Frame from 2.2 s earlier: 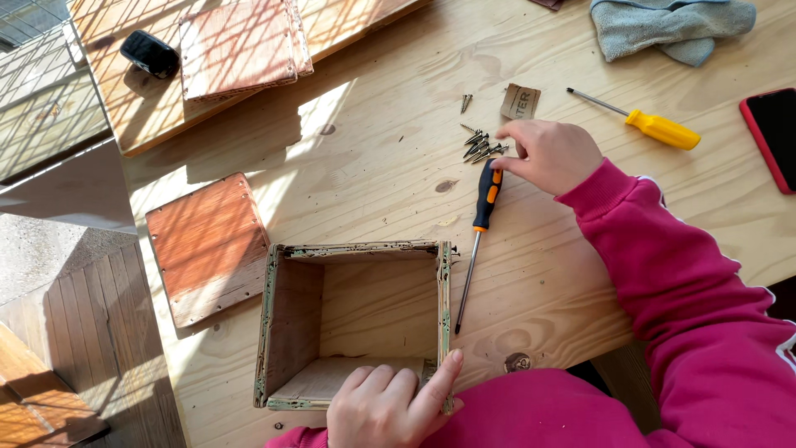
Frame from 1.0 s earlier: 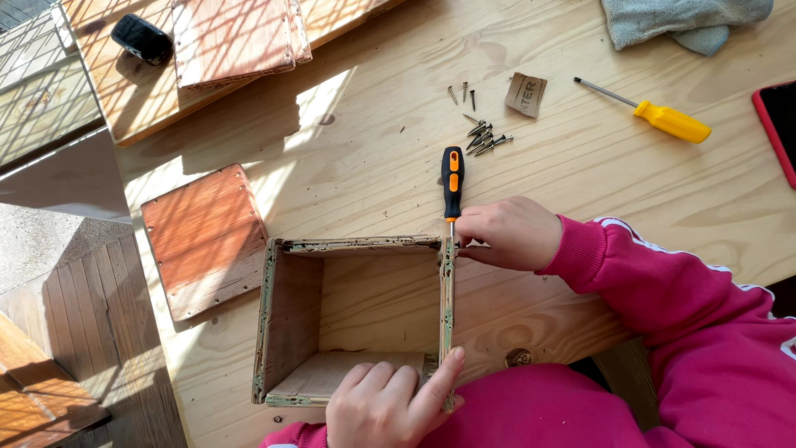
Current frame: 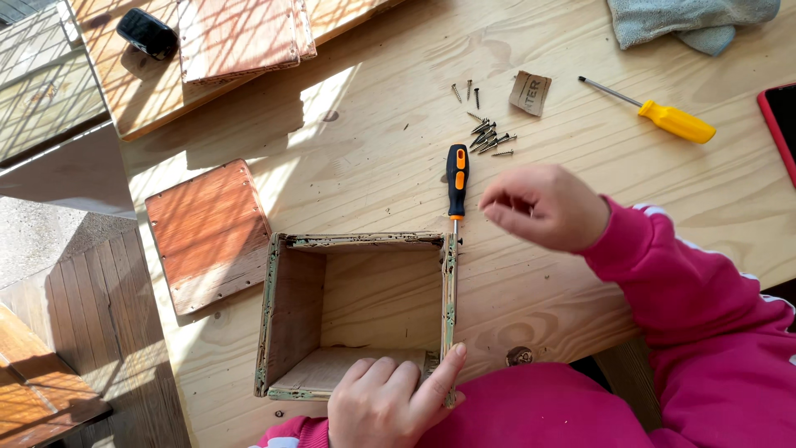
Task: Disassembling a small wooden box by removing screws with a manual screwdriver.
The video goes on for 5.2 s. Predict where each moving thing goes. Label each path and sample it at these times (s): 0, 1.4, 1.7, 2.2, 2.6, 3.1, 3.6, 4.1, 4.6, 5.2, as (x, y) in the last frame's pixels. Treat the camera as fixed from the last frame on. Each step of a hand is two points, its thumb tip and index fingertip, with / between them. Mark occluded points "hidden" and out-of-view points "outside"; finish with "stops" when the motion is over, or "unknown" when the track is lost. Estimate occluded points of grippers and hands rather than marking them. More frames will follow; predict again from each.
black and orange screwdriver: (456, 218) (456, 218) (456, 218) (456, 218) (456, 218) (575, 252) (646, 391) (632, 393) (655, 361) (650, 375)
small metal screw: (459, 241) (461, 240) (465, 244) (484, 226) hidden hidden hidden hidden hidden hidden
left hand: (468, 390)/(462, 348) (469, 388)/(463, 347) (470, 389)/(464, 347) (471, 393)/(466, 348) (474, 394)/(463, 348) (450, 385)/(462, 359) (436, 395)/(459, 365) (435, 394)/(457, 368) (428, 392)/(460, 369) (424, 394)/(458, 370)
right hand: (488, 210)/(485, 211) (462, 247)/(456, 233) (462, 240)/(474, 238) (495, 223)/(505, 227) (486, 155)/(458, 155) (599, 220)/(589, 208) (697, 409)/(671, 366) (682, 409)/(656, 368) (714, 325)/(723, 326) (743, 362)/(705, 325)

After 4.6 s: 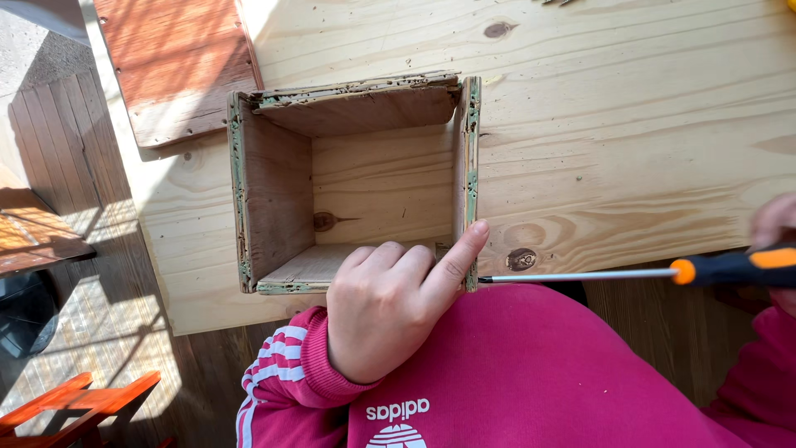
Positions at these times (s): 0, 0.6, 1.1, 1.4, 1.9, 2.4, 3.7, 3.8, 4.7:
black and orange screwdriver: (679, 271) (674, 282) (673, 271) (682, 266) (682, 274) (683, 265) (674, 262) (655, 257) (667, 269)
right hand: (764, 244)/(766, 249) (788, 284)/(754, 243) (765, 254)/(756, 244) outside/(780, 253) (789, 264)/(789, 236) outside/(787, 217) outside/(759, 242) (788, 254)/(743, 244) outside/(763, 252)

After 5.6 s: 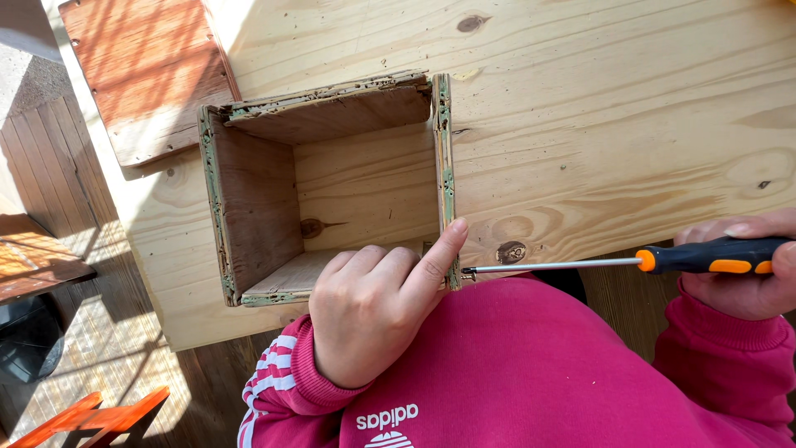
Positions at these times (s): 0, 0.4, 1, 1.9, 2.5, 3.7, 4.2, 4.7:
black and orange screwdriver: (643, 260) (635, 247) stops
right hand: (786, 250)/(740, 235) (783, 216)/(722, 221) (749, 237)/(725, 204) (761, 243)/(722, 193) (738, 223)/(707, 217) (754, 248)/(714, 196) (755, 250)/(721, 204) (744, 243)/(713, 205)

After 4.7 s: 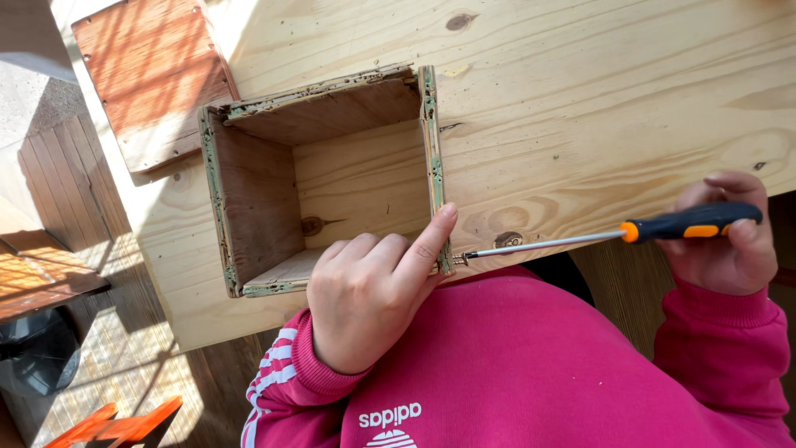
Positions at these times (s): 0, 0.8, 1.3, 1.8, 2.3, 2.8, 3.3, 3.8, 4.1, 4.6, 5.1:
black and orange screwdriver: (628, 231) (604, 238) (604, 237) (604, 240) (599, 238) (610, 227) (610, 226) (604, 219) (604, 214) (613, 225) (619, 229)
small metal screw: hidden (451, 245) (452, 244) (451, 245) (451, 243) (460, 241) (462, 239) (460, 240) (461, 240) (469, 243) (470, 240)
left hand: (430, 240)/(449, 209) (438, 239)/(451, 207) (439, 237)/(450, 206) (432, 237)/(451, 206) (446, 243)/(450, 203) (416, 228)/(452, 200) (413, 230)/(449, 202) (413, 232)/(448, 203) (412, 233)/(448, 204) (407, 235)/(445, 206) (412, 231)/(448, 203)
right hand: (739, 221)/(707, 186) (705, 232)/(683, 218) (705, 232)/(683, 218) (724, 222)/(682, 215) (644, 256)/(638, 251) (644, 237)/(657, 215) (658, 207)/(681, 218) (633, 188)/(654, 201) (697, 148)/(670, 179) (680, 228)/(677, 196) (698, 212)/(690, 198)

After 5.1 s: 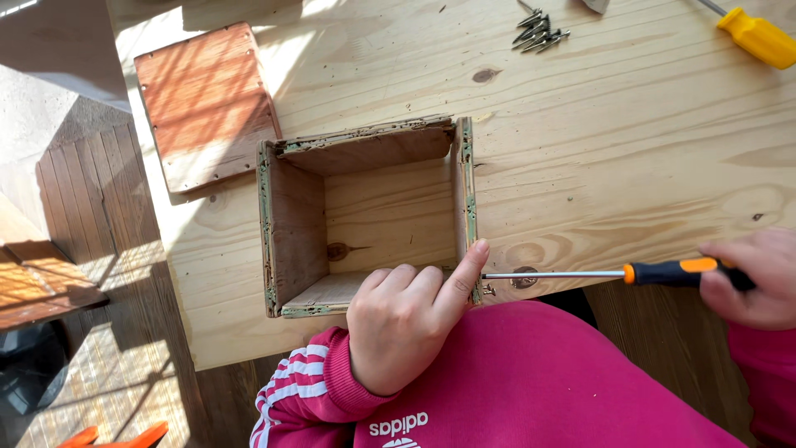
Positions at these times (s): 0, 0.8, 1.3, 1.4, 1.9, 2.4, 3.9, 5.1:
black and orange screwdriver: (627, 274) (615, 262) (627, 268) (625, 273) (619, 275) (617, 270) (632, 270) (627, 267)
left hand: (445, 268)/(481, 244) (449, 268)/(482, 245) (447, 267)/(483, 244) (447, 265)/(483, 242) (451, 265)/(483, 242) (447, 265)/(484, 243) (469, 278)/(483, 245) (470, 278)/(482, 245)
right hand: (702, 262)/(694, 248) (752, 204)/(691, 223) (729, 284)/(707, 244) (780, 255)/(692, 244) (715, 263)/(696, 241) (729, 271)/(673, 252) (744, 277)/(723, 241) (729, 266)/(711, 244)

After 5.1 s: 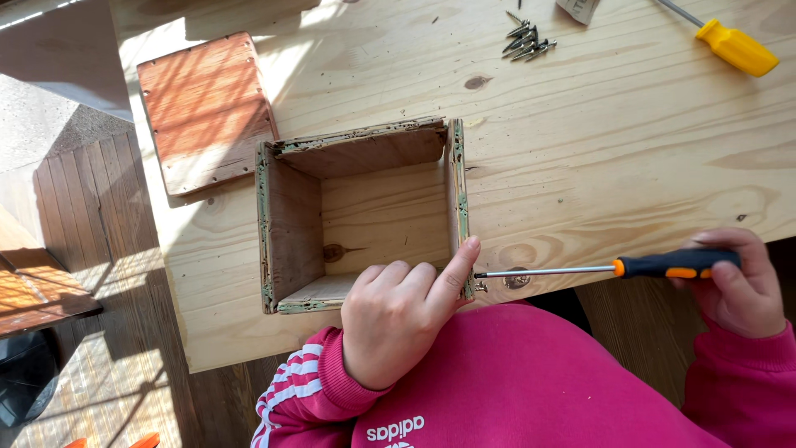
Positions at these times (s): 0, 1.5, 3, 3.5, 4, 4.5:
black and orange screwdriver: (618, 268) (611, 275) (620, 280) (597, 284) stops
left hand: (461, 273)/(473, 241) (482, 296)/(474, 242) (457, 264)/(476, 239) (452, 263)/(476, 241) stops
right hand: (716, 264)/(698, 244) (703, 281)/(691, 256) (720, 271)/(685, 266) (690, 279)/(665, 278) (691, 275)/(663, 275) (706, 269)/(671, 271)

